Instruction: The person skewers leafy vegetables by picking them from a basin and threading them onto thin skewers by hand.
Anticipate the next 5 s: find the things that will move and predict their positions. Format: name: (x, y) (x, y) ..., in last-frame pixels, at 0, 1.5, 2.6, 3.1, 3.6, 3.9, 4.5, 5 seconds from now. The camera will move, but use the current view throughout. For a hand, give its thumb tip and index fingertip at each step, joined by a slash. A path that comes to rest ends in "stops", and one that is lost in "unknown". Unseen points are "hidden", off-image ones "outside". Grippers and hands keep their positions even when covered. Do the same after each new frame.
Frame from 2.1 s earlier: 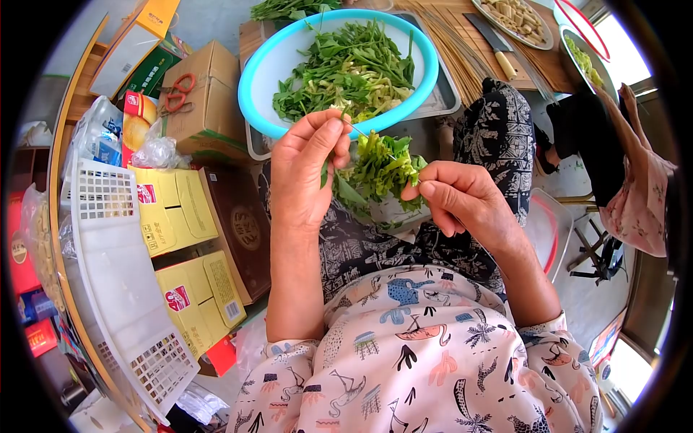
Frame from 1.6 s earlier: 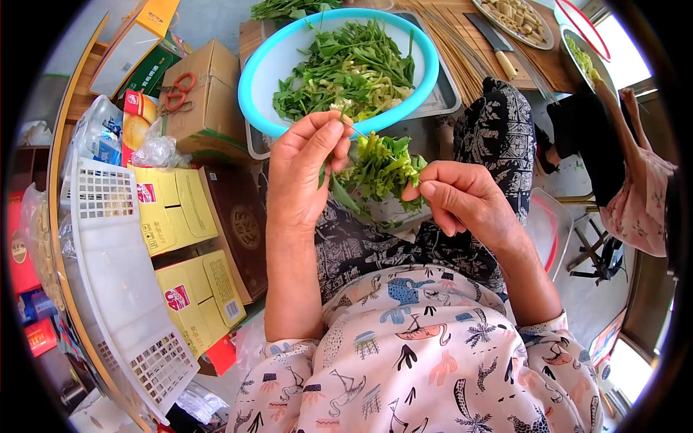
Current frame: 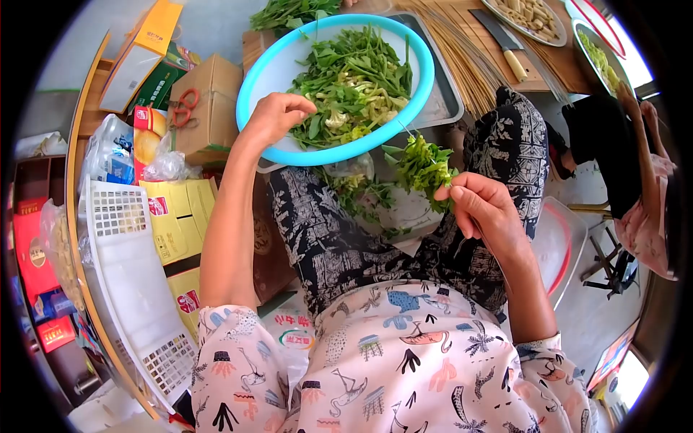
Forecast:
thin skewer loaded with leafy greens: (423, 166) (369, 182) (345, 192) (343, 194) (342, 194) (344, 191) (389, 174) (416, 167)
leafy green sprig: hidden (306, 174) (311, 170) (311, 171) (315, 171) (327, 166) hidden hidden
left hand: (303, 115)/(311, 110) (294, 138)/(312, 125) (292, 151)/(303, 142) (291, 153)/(301, 144) (301, 160)/(311, 151) (319, 168)/(322, 158) (283, 114)/(288, 109) (306, 109)/(311, 104)
right hand: (455, 188)/(441, 199) (404, 201)/(393, 215) (379, 212)/(369, 226) (378, 213)/(370, 229) (377, 211)/(367, 225) (377, 208)/(367, 223) (425, 196)/(410, 208) (450, 190)/(433, 200)

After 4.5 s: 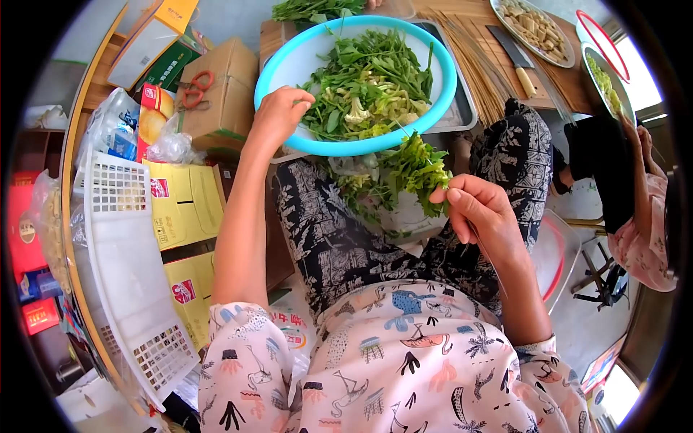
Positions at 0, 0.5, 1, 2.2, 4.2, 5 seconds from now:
thin skewer loaded with leafy greens: (419, 168) (443, 164) (432, 166) (444, 166) (396, 176) (394, 174)
leafy green sprig: hidden hidden (339, 94) (329, 87) (359, 157) (367, 129)
left hand: (307, 103)/(310, 99) (324, 103)/(330, 98) (331, 69)/(333, 70) (332, 61)/(338, 58) (360, 127)/(357, 114) (366, 133)/(352, 105)
right hand: (453, 191)/(436, 202) (473, 188)/(456, 197) (463, 187)/(448, 198) (474, 189)/(458, 199) (432, 201)/(416, 214) (431, 197)/(414, 213)

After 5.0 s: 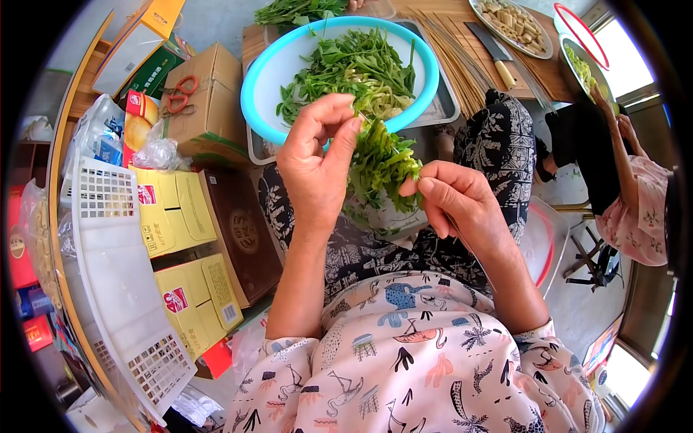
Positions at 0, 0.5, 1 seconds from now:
thin skewer loaded with leafy greens: (387, 159) (394, 159) (422, 153)
leafy green sprig: (358, 117) (365, 131) (368, 140)
left hand: (357, 121)/(343, 95) (371, 132)/(356, 98) (308, 88)/(313, 82)
right hand: (425, 178)/(409, 196) (429, 174)/(413, 190) (459, 172)/(442, 183)

